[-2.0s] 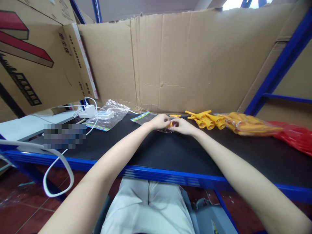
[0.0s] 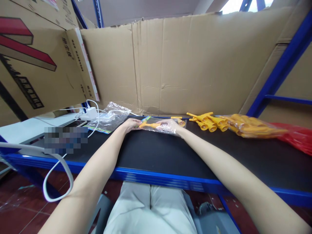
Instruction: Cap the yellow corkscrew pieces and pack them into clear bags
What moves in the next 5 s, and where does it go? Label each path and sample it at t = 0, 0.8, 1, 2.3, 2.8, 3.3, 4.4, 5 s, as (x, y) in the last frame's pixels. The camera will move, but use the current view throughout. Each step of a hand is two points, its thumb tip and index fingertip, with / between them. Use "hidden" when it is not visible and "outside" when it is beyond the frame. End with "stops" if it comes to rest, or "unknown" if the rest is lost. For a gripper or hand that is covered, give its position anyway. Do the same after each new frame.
clear bag with colorful header: (158, 126) (151, 126) (151, 125) (157, 130) (159, 131) (159, 130) (158, 129) (157, 126)
yellow corkscrew piece: (150, 125) (145, 128) (145, 128) (145, 128) (152, 133) stops
yellow corkscrew piece: (179, 120) (178, 120) (177, 120) (164, 127) (160, 127) (160, 126) (154, 123) (154, 123)
left hand: (143, 124)/(143, 122) (139, 122)/(138, 112) (144, 123)/(142, 116) (153, 125)/(154, 121) (154, 118)/(157, 118) (158, 124)/(159, 123) (156, 125)/(156, 122) (151, 124)/(151, 120)
right hand: (158, 128)/(156, 124) (176, 121)/(182, 123) (176, 125)/(181, 125) (167, 130)/(168, 129) (163, 130)/(164, 126) (165, 126)/(167, 123) (164, 134)/(160, 133) (199, 120)/(200, 115)

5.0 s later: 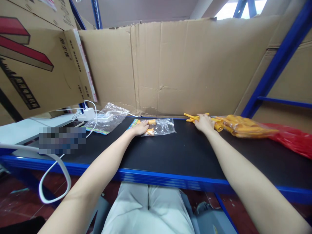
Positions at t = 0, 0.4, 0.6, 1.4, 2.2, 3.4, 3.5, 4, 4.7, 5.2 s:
yellow corkscrew piece: (150, 122) (150, 122) (150, 122) (150, 122) (150, 122) (155, 129) (155, 130) (154, 129) stops
yellow corkscrew piece: (199, 117) (197, 118) (195, 113) (173, 126) (168, 125) (167, 128) (166, 128) (162, 128) (160, 127) (158, 126)
left hand: (149, 125)/(149, 121) (149, 125)/(149, 121) (149, 125)/(149, 121) (149, 125)/(148, 121) (151, 125)/(152, 122) (153, 126)/(153, 127) (153, 125)/(154, 124) (147, 119)/(147, 117) (152, 125)/(152, 128) (155, 127)/(154, 130)
right hand: (195, 120)/(196, 116) (196, 119)/(197, 116) (193, 112)/(196, 107) (172, 129)/(171, 126) (172, 126)/(173, 127) (169, 129)/(170, 130) (168, 129)/(168, 129) (170, 127)/(169, 126) (168, 128)/(165, 125) (165, 133)/(160, 131)

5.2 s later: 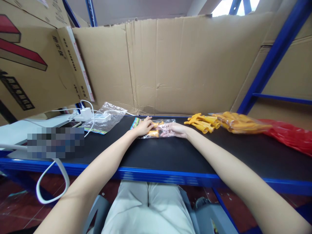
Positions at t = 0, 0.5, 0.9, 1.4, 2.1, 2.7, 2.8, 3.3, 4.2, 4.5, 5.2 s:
yellow corkscrew piece: (195, 118) (193, 119) (189, 120) (181, 115) (170, 126) (159, 125) (156, 125) (154, 124) stops
yellow corkscrew piece: hidden hidden hidden hidden hidden (191, 123) (191, 123) (191, 123) (191, 123) (186, 121) (180, 128)
left hand: (153, 125)/(152, 128) (147, 124)/(147, 127) (144, 123)/(144, 125) (144, 124)/(144, 125) (147, 125)/(146, 125) (151, 119)/(150, 122) (151, 118)/(151, 122) (151, 122)/(150, 121) (146, 127)/(149, 119) (145, 127)/(150, 121) (149, 121)/(148, 118)
right hand: (163, 131)/(158, 129) (191, 117)/(192, 117) (187, 126)/(188, 122) (181, 114)/(177, 112) (174, 123)/(170, 124) (167, 129)/(162, 127) (166, 129)/(161, 126) (166, 126)/(163, 123) (164, 127)/(162, 124) (179, 118)/(175, 117) (180, 128)/(176, 127)

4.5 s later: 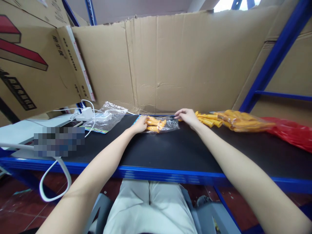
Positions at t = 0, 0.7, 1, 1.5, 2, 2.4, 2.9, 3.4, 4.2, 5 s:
yellow corkscrew piece: (187, 120) (181, 127) (179, 121) (171, 121) (165, 121) (162, 124) (167, 129) (165, 127) (159, 126) hidden
left hand: (146, 126)/(151, 119) (150, 120)/(149, 117) (150, 120)/(148, 116) (150, 118)/(149, 115) (149, 115)/(151, 114) (152, 119)/(151, 115) (157, 122)/(158, 120) (157, 119)/(158, 120) (151, 120)/(148, 115) (148, 120)/(148, 116)
right hand: (180, 117)/(176, 116) (181, 127)/(177, 126) (186, 120)/(183, 121) (180, 121)/(175, 120) (170, 124)/(166, 122) (168, 126)/(163, 124) (170, 127)/(171, 128) (166, 129)/(170, 130) (165, 123)/(166, 124) (165, 126)/(165, 125)

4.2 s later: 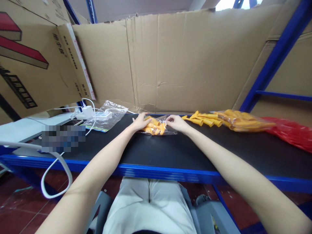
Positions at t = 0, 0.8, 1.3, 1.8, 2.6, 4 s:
clear bag with colorful header: (156, 125) (156, 125) (155, 125) (155, 129) (156, 136) (158, 139)
left hand: (151, 119)/(149, 114) (149, 119)/(149, 115) (145, 121)/(149, 122) (145, 115)/(145, 119) (147, 120)/(145, 121) (143, 124)/(145, 124)
right hand: (165, 122)/(166, 123) (165, 125)/(166, 124) (166, 124)/(167, 126) (173, 118)/(178, 123) (169, 121)/(171, 122) (173, 127)/(173, 125)

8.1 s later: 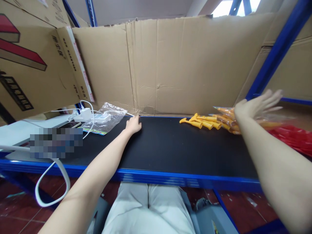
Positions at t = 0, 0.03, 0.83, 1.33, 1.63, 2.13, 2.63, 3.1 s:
clear bag with colorful header: (106, 118) (106, 118) (108, 119) (134, 118) (151, 118) (149, 122) stops
yellow corkscrew piece: (191, 123) (191, 123) (189, 122) (188, 122) (185, 123) (178, 125) (180, 117) (173, 125)
left hand: (141, 123)/(140, 118) (140, 123)/(138, 118) (131, 121)/(123, 121) (153, 129)/(149, 125) (152, 127)/(154, 127) (145, 124)/(144, 121) (146, 127)/(141, 122) (147, 128)/(141, 122)
right hand: (242, 98)/(264, 90) (238, 98)/(260, 90) (190, 128)/(191, 124) (188, 126)/(188, 123) (185, 126)/(183, 123) (181, 131)/(184, 128) (186, 121)/(188, 120) (179, 127)/(180, 125)

